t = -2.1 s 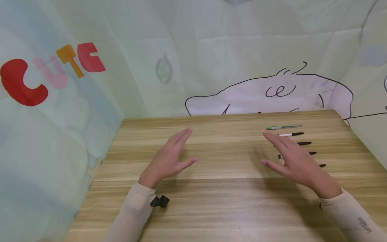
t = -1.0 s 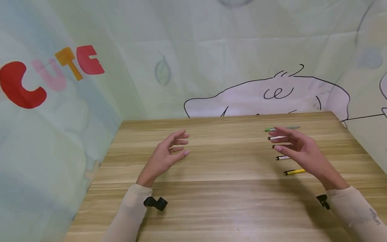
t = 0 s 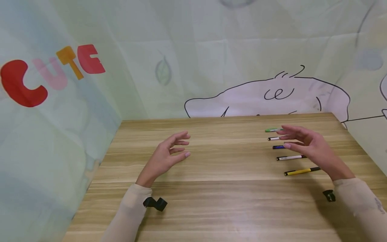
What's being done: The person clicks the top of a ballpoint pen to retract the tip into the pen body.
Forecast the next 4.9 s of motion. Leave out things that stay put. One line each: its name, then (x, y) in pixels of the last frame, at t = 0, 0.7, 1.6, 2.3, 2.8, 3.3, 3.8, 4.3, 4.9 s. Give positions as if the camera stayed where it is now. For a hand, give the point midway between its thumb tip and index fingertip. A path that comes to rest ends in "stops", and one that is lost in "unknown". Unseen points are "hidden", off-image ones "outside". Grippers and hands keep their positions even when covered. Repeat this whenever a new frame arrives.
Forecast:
right hand: (275, 136) (277, 132) (276, 129) (272, 128) stops

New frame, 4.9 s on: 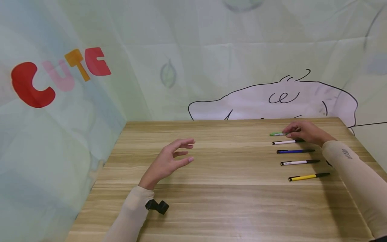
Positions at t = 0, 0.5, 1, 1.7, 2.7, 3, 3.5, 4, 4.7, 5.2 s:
green ballpoint pen: (285, 134) (286, 133) (287, 130) (287, 125) (281, 126) (276, 128) (268, 132) (259, 136) (251, 139) (246, 141)
left hand: (187, 149) (188, 149) (187, 149) (187, 148) (190, 146) (191, 146) (192, 144) (195, 142) (201, 140) (204, 137)
right hand: (276, 134) (276, 133) (277, 130) (278, 125) (271, 128) (266, 130) (257, 134) (249, 138) (241, 140) (235, 142)

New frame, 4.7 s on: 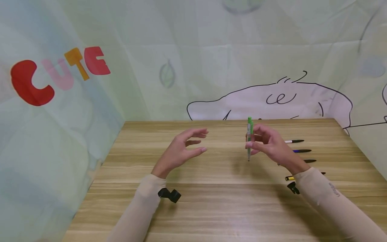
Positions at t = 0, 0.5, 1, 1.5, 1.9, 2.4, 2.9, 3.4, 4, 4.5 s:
green ballpoint pen: (249, 138) (244, 140) (240, 141) (238, 142) (237, 143) (235, 143) (233, 146) stops
left hand: (200, 139) (203, 137) (209, 136) (215, 136) (219, 136) (222, 137) (224, 139) (226, 142) stops
right hand: (239, 140) (234, 141) (230, 143) (228, 144) (227, 144) (225, 144) (223, 146) stops

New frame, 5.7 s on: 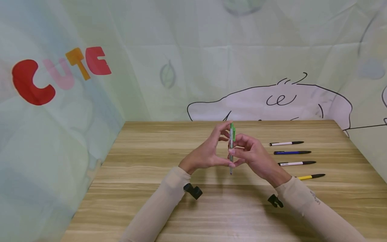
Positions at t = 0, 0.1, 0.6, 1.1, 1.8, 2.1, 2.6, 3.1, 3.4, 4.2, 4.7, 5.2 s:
green ballpoint pen: (232, 148) (231, 148) (233, 148) (237, 145) (246, 140) (251, 139) (260, 135) (265, 133) (269, 132) (277, 131) (280, 131) (280, 132)
left hand: (226, 144) (226, 143) (221, 139) (211, 142) (199, 150) (194, 153) (188, 155) (187, 155) (185, 156) (181, 157) stops
right hand: (221, 147) (221, 148) (223, 148) (228, 145) (236, 142) (242, 139) (250, 137) (256, 134) (260, 133) (268, 132) (271, 132) (272, 133)

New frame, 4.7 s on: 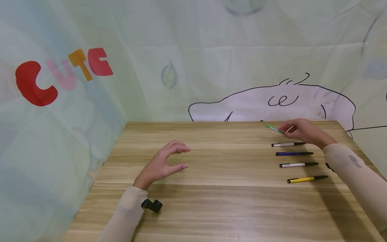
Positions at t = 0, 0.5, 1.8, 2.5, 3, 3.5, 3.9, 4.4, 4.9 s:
right hand: (272, 133) (274, 134) (275, 137) (275, 135) (275, 138) (274, 143) stops

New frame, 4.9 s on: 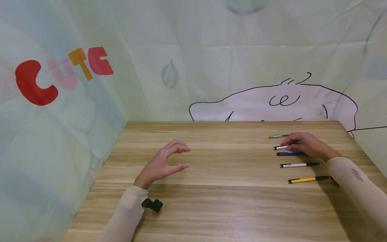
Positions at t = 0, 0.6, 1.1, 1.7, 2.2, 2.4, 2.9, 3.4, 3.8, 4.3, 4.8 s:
white pen with black grip: (289, 146) (289, 146) (290, 145) (292, 140) (293, 136) (292, 135) (289, 134) (281, 134) (276, 135) (273, 135) (268, 134)
right hand: (275, 146) (276, 145) (278, 145) (281, 140) (281, 134) (281, 133) (278, 131) (271, 131) (267, 133) (264, 133) (259, 133)

